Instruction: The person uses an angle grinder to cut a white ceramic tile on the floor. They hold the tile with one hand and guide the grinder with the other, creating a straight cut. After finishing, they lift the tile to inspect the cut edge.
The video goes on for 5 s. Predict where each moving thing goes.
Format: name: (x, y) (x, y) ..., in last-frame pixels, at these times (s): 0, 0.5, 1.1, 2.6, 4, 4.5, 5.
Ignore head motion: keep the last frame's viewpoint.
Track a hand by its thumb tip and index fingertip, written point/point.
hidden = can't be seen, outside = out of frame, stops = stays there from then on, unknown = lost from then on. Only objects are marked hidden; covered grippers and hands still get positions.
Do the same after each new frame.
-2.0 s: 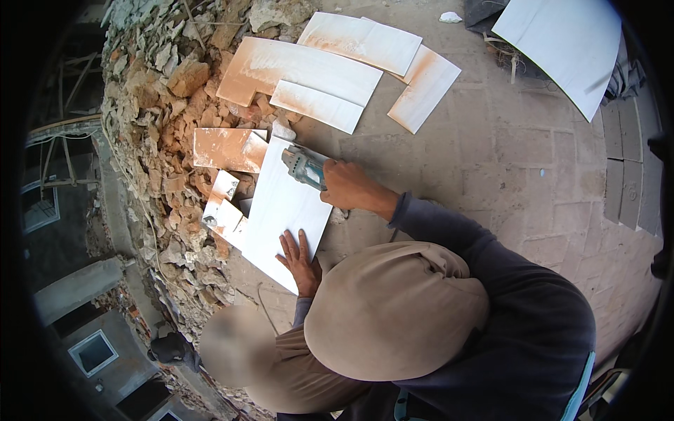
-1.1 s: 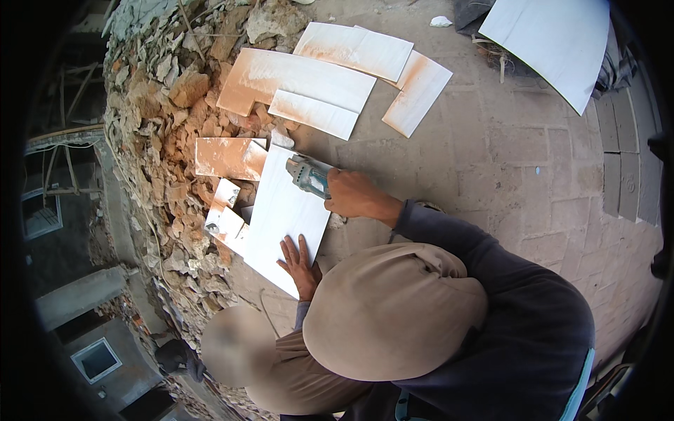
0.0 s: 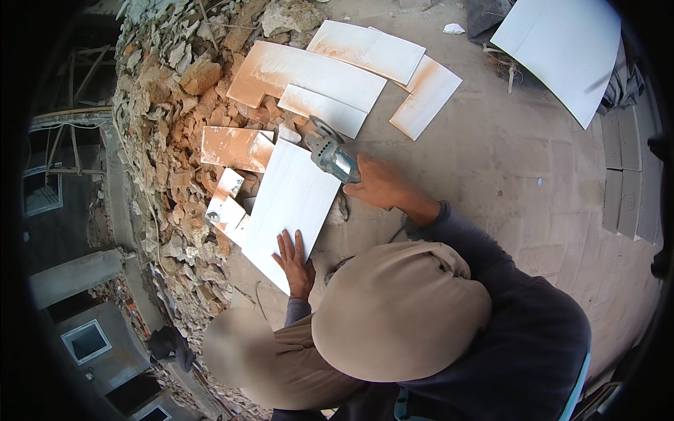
teal angle grinder: (337, 161) (376, 118) (374, 125) (302, 167) (299, 167) (301, 168) (304, 170)
white ceramic tile: (289, 210) (273, 199) (270, 196) (286, 216) stops
left hand: (305, 261)/(297, 232) (268, 266)/(266, 231) (259, 263)/(255, 230) (309, 261)/(300, 232) (308, 262)/(301, 234) unknown
right hand: (352, 188)/(366, 168) (387, 153)/(405, 140) (382, 159)/(398, 137) (319, 189)/(328, 168) (315, 188)/(324, 168) (319, 191)/(326, 170) (322, 193)/(330, 174)

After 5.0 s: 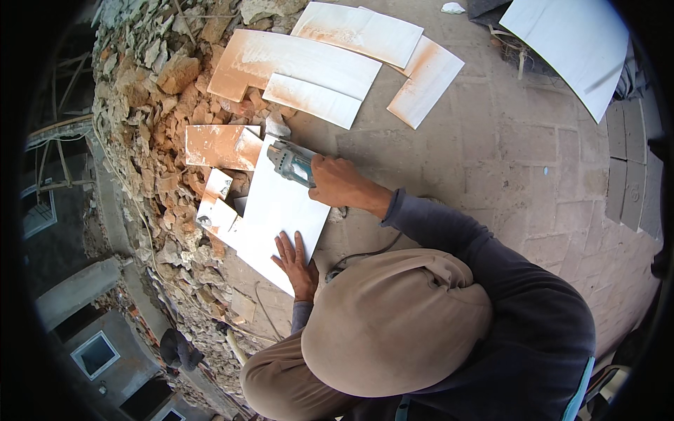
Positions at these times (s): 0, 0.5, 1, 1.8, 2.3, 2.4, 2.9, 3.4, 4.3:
teal angle grinder: (296, 166) (299, 168) (302, 169) (300, 168) (291, 163) (292, 165) (305, 171) (351, 141) (370, 131)
white ceramic tile: (280, 216) (280, 214) (280, 214) (281, 213) (282, 214) (281, 214) (280, 213) (291, 203) (274, 218)
left hand: (307, 263)/(297, 232) (307, 262)/(297, 232) (308, 261)/(297, 232) (308, 262)/(297, 232) (308, 261)/(297, 232) (308, 261)/(298, 232) (308, 262)/(297, 233) (310, 254)/(289, 236) (253, 300)/(264, 285)
right hand: (318, 191)/(325, 168) (321, 192)/(328, 170) (324, 192)/(330, 171) (321, 192)/(328, 172) (309, 187)/(319, 165) (311, 188)/(320, 166) (324, 195)/(332, 173) (364, 171)/(380, 146) (382, 156)/(388, 143)

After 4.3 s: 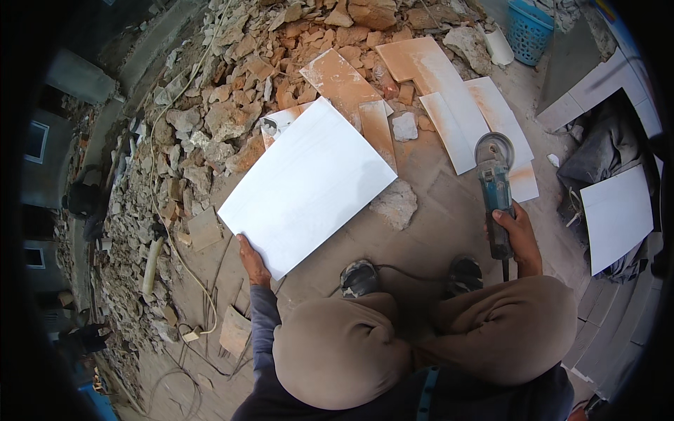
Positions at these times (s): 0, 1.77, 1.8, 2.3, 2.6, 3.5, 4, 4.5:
teal angle grinder: (496, 192) (568, 279) (569, 281) (583, 308) (584, 308) (584, 277) (558, 276) (548, 266)
large white ceramic tile: (617, 216) (617, 216) (617, 216) (617, 214) (599, 204) (429, 46) (414, 151) (435, 114)
left hand: (238, 234)/(253, 230) (539, 204)/(520, 205) (553, 208)/(534, 213) (594, 228)/(592, 222) (570, 201)/(563, 190) outside (365, 105)/(312, 104) (343, 84)/(348, 50)
right hand: (496, 211)/(494, 206) (555, 293)/(556, 274) (556, 294)/(557, 276) (572, 314)/(571, 297) (576, 314)/(571, 296) (574, 292)/(568, 270) (546, 296)/(539, 270) (535, 291)/(529, 265)

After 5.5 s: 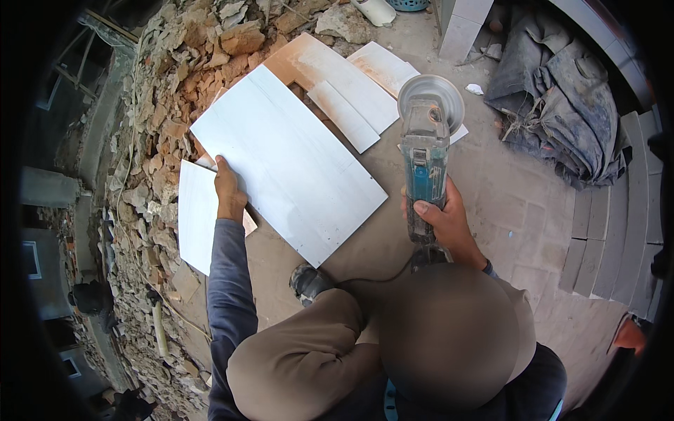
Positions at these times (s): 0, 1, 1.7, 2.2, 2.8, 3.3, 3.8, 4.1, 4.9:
teal angle grinder: (425, 166) (321, 131) (242, 138) (227, 118) (278, 70) (267, 118) stops
large white ceramic tile: (286, 163) (304, 186) (318, 147) (323, 155) (323, 155) (308, 177) (306, 168) stops
left hand: (218, 154)/(233, 156) (251, 179)/(265, 182) (362, 272)/(346, 243) (368, 263)/(358, 261) (225, 262)/(225, 280) (279, 206)/(286, 208) stops
right hand: (418, 202)/(416, 176) (324, 164)/(338, 145) (242, 166)/(264, 157) (216, 147)/(226, 148) (275, 100)/(292, 86) (273, 142)/(287, 128) (270, 138)/(282, 126) stops

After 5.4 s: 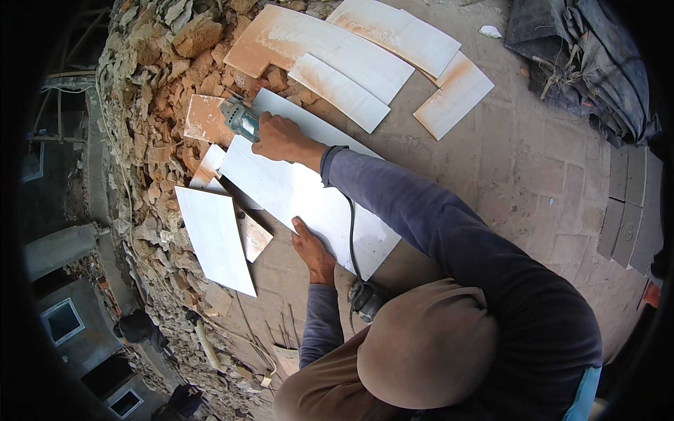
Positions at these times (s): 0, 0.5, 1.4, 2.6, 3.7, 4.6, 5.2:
teal angle grinder: (244, 122) (245, 122) (245, 123) (246, 124) (253, 129) (258, 133) (264, 136)

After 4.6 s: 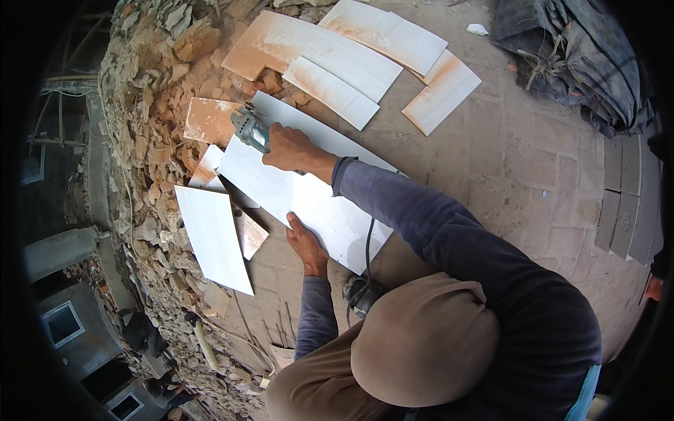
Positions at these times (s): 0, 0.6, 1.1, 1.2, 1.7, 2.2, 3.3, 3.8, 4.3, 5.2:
teal angle grinder: (254, 133) (260, 135) (264, 138) (264, 138) (268, 141) (272, 146) (284, 151) (287, 154) (292, 155) (303, 163)
large white ceramic tile: (303, 185) (305, 186) (307, 186) (307, 186) (307, 187) (307, 188) (309, 190) (310, 192) (310, 196) (309, 198)
right hand: (269, 157)/(280, 137) (275, 161)/(286, 141) (280, 163)/(291, 144) (281, 164)/(291, 145) (286, 167)/(296, 148) (292, 171)/(301, 150) (302, 177)/(312, 157) (307, 181)/(318, 159) (312, 185)/(323, 162) (326, 193)/(334, 172)

